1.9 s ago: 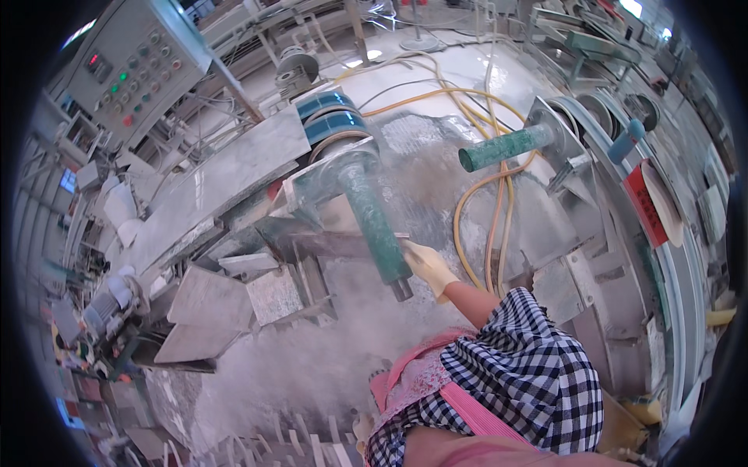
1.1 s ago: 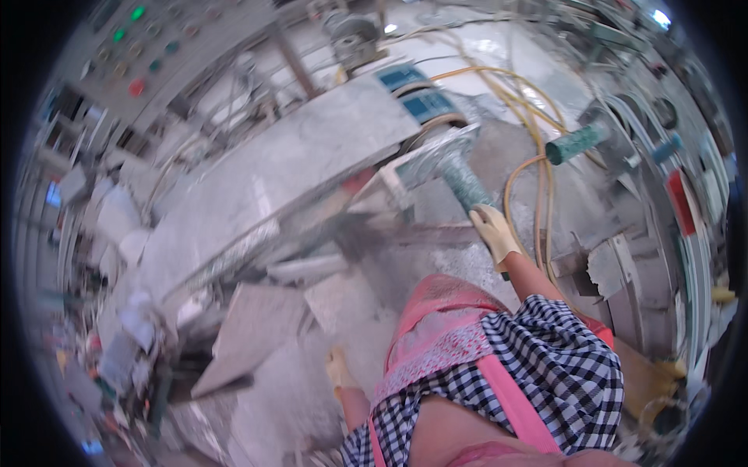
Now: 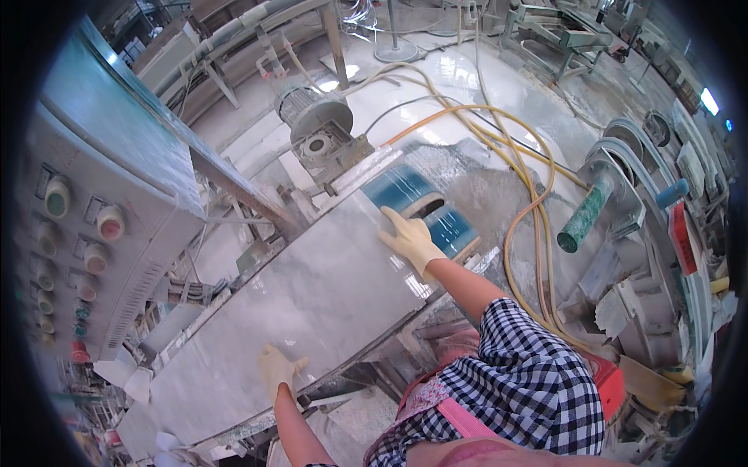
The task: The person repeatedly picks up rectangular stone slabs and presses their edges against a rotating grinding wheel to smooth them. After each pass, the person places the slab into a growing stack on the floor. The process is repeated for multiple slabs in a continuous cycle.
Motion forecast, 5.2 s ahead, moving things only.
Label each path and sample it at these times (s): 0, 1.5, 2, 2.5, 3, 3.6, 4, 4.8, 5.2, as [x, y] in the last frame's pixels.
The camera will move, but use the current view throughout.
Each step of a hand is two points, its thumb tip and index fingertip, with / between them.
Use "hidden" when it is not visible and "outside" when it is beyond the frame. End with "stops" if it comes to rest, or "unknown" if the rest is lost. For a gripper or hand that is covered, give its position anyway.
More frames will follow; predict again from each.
first bundle of grey marble slabs: [380, 248] [372, 228] [377, 222] [383, 236] [362, 246] [353, 251] [356, 248] [364, 245] [363, 252]
left hand: [301, 360]/[272, 353] [366, 247]/[332, 234] [373, 240]/[331, 220] [327, 256]/[326, 255] [343, 248]/[331, 244] [339, 267]/[307, 255] [323, 256]/[322, 248] [323, 285]/[282, 276] [292, 293]/[274, 283]
right hand: [380, 235]/[384, 209] [390, 239]/[386, 236] [391, 237]/[390, 234] [402, 246]/[398, 243] [377, 266]/[380, 255] [376, 270]/[373, 263] [361, 269]/[375, 257] [378, 265]/[379, 251] [371, 268]/[373, 253]

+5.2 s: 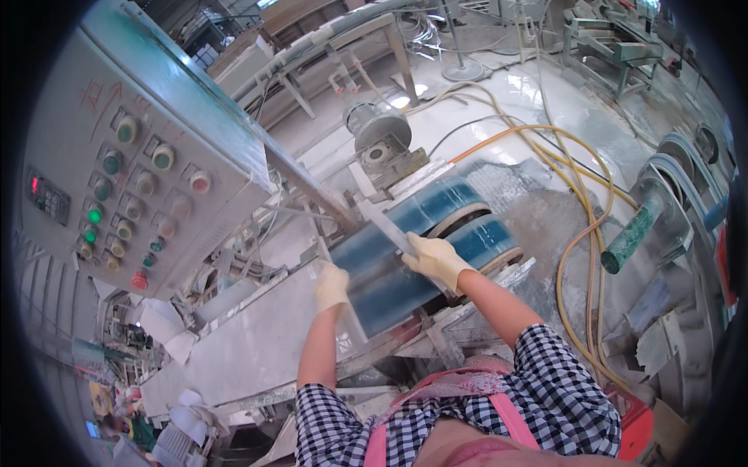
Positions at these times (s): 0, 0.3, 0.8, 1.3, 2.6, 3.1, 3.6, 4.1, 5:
first bundle of grey marble slabs: [401, 243] [404, 236] [404, 234] [407, 234] [414, 234] [429, 247] [418, 279] [420, 275] [422, 269]
left hand: [338, 274]/[324, 265] [341, 264]/[345, 256] [360, 260]/[339, 249] [345, 287]/[314, 279] [385, 230]/[396, 229] [407, 220]/[421, 205] [405, 299]/[390, 282] [367, 302]/[357, 279] [388, 303]/[372, 280]
right hand: [405, 257]/[410, 245] [408, 250]/[417, 241] [413, 251]/[420, 239] [415, 246]/[422, 240] [410, 260]/[431, 235] [424, 265]/[438, 240] [439, 292]/[417, 266] [465, 263]/[462, 206] [462, 267]/[463, 232]

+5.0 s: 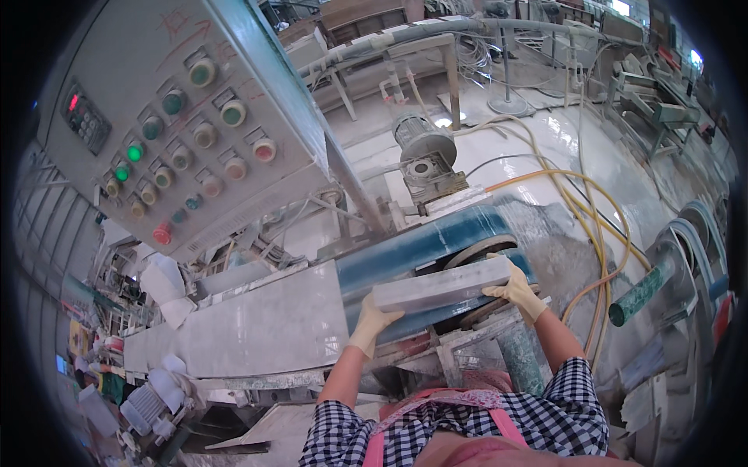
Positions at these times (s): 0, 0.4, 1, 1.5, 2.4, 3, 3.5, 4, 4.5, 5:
first bundle of grey marble slabs: [442, 287] [451, 283] [404, 380] outside outside outside outside stops
left hand: [403, 313]/[392, 288] [412, 310]/[404, 298] [379, 404]/[370, 388] outside outside outside outside outside outside outside
right hand: [483, 292]/[490, 259] [491, 292]/[497, 271] [451, 342]/[459, 337] outside outside outside outside outside outside outside

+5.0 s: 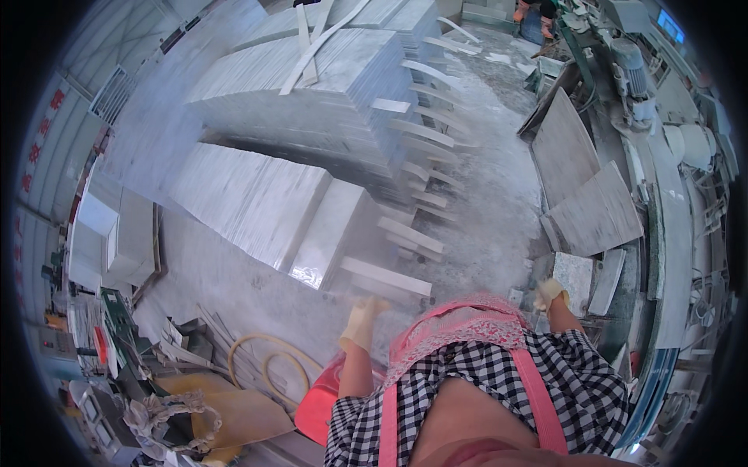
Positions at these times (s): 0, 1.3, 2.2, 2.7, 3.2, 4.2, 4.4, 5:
second bundle of grey marble slabs: hidden hidden [643, 239] [648, 225] [652, 225] [672, 212] [676, 221] [675, 223]
left hand: [374, 300]/[382, 303] [442, 292]/[440, 297] [481, 272]/[471, 276] [511, 282]/[502, 289] [502, 262]/[495, 267] [652, 204]/[648, 188] [661, 219]/[661, 193] [661, 214]/[661, 193]
right hand: [535, 281]/[536, 293] [566, 306]/[561, 311] [651, 261]/[644, 259] [651, 219]/[654, 220] [658, 218]/[656, 221] [668, 226]/[668, 222] [673, 233]/[672, 229] [673, 235]/[672, 230]

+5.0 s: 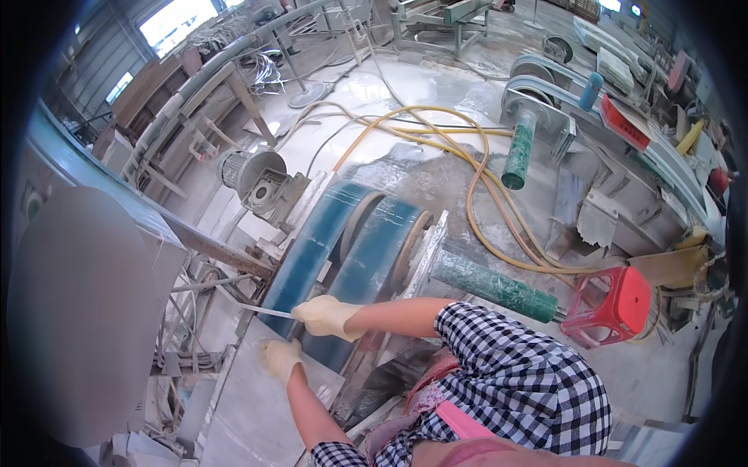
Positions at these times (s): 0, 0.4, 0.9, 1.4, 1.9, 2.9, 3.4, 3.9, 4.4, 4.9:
second bundle of grey marble slabs: [292, 316] [285, 339] [280, 349] [280, 352] [281, 343] [287, 347] [290, 344] [287, 336] [288, 341] [305, 346]
left hand: [295, 344]/[265, 346] [263, 369]/[265, 368] [281, 364]/[260, 363] [285, 374]/[261, 375] [269, 369]/[272, 365] [267, 397]/[256, 399] [278, 360]/[282, 354] [269, 410]/[248, 419] [263, 416]/[257, 415] [291, 375]/[291, 368]
right hand: [315, 324]/[308, 322] [308, 339]/[300, 337] [301, 354]/[297, 348] [298, 351]/[295, 351] [284, 356]/[291, 344] [293, 344]/[298, 343] [293, 356]/[301, 340] [299, 349]/[302, 331] [297, 351]/[300, 332] [303, 351]/[312, 330]

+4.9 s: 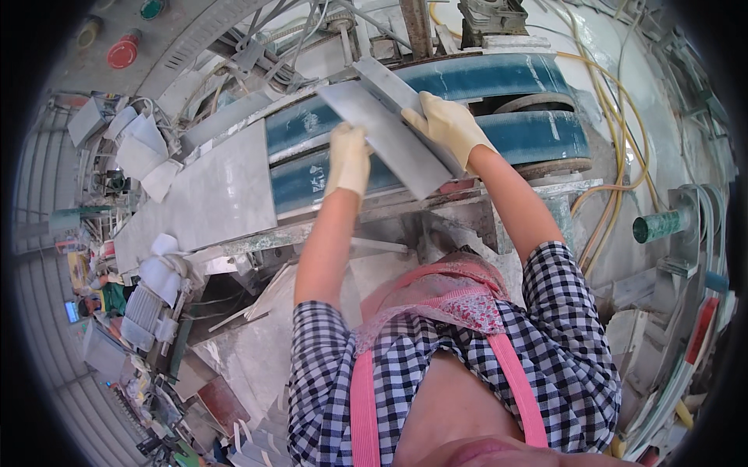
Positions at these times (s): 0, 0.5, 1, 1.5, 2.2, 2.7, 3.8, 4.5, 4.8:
second bundle of grey marble slabs: [409, 111] [413, 111] [433, 141] [426, 168] [443, 147] [472, 158] [471, 461] outside outside
left hand: [364, 123]/[369, 118] [340, 145]/[347, 141] [338, 204]/[335, 194] [366, 177]/[356, 154] [372, 164]/[353, 140] [409, 186]/[388, 150] outside/[488, 462] outside outside
right hand: [404, 113]/[427, 106] [415, 121]/[429, 99] [429, 145]/[421, 107] [479, 172]/[455, 116] [509, 169]/[519, 119] [527, 171]/[538, 144] [436, 464]/[433, 449] outside outside

